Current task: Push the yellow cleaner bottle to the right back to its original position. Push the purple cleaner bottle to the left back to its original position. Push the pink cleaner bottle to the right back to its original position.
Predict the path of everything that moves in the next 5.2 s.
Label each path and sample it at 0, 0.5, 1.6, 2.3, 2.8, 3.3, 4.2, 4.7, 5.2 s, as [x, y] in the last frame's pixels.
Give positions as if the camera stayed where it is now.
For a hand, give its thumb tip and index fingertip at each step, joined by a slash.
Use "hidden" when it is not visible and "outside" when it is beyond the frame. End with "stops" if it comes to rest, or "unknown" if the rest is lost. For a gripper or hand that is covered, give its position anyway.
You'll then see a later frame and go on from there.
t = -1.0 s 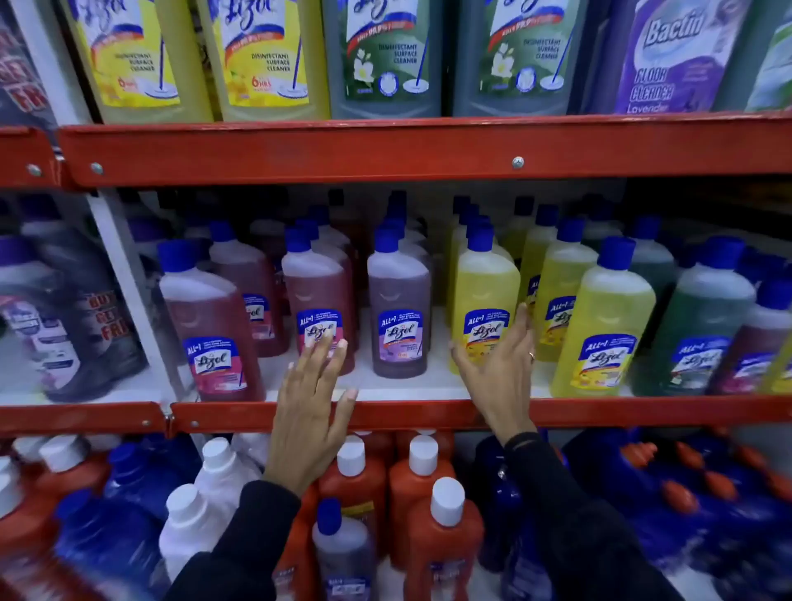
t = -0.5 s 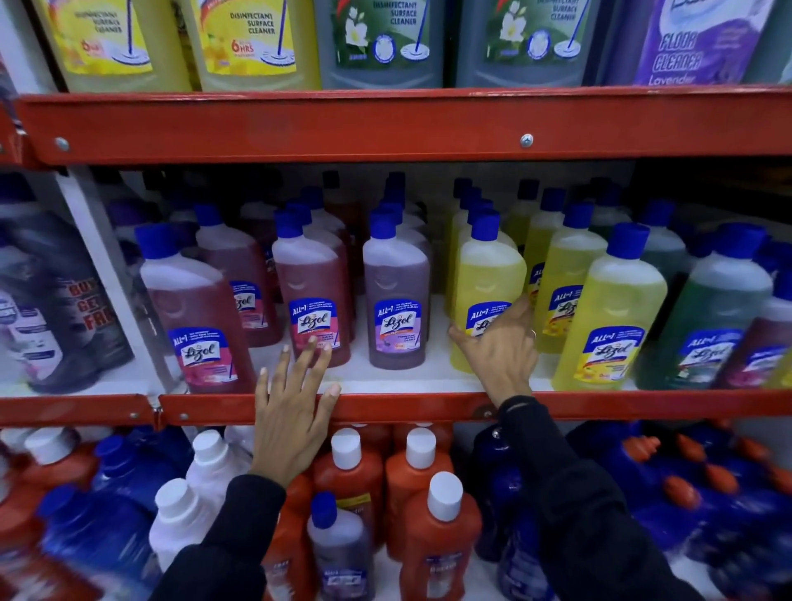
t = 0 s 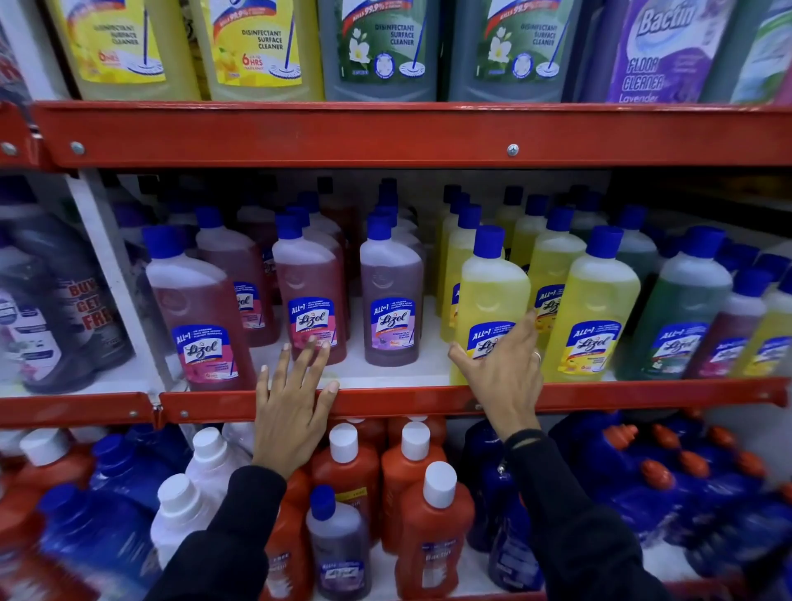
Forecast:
pink Lizol cleaner bottle: [309, 295] [309, 295] [309, 295] [311, 293] [306, 310] [296, 313] stops
left hand: [334, 378]/[325, 345] [309, 394]/[304, 354] [293, 409]/[290, 366] [251, 436]/[234, 388] [252, 435]/[234, 386] [246, 426]/[236, 378] [276, 369]/[277, 336] [351, 350]/[363, 319] [403, 371]/[401, 339]
right hand: [453, 343]/[535, 308] [385, 340]/[438, 306] [360, 349]/[436, 322] [277, 327]/[346, 292] [272, 345]/[341, 312] [261, 345]/[338, 329] [408, 365]/[405, 336] [440, 346]/[424, 329] [507, 366]/[481, 341]

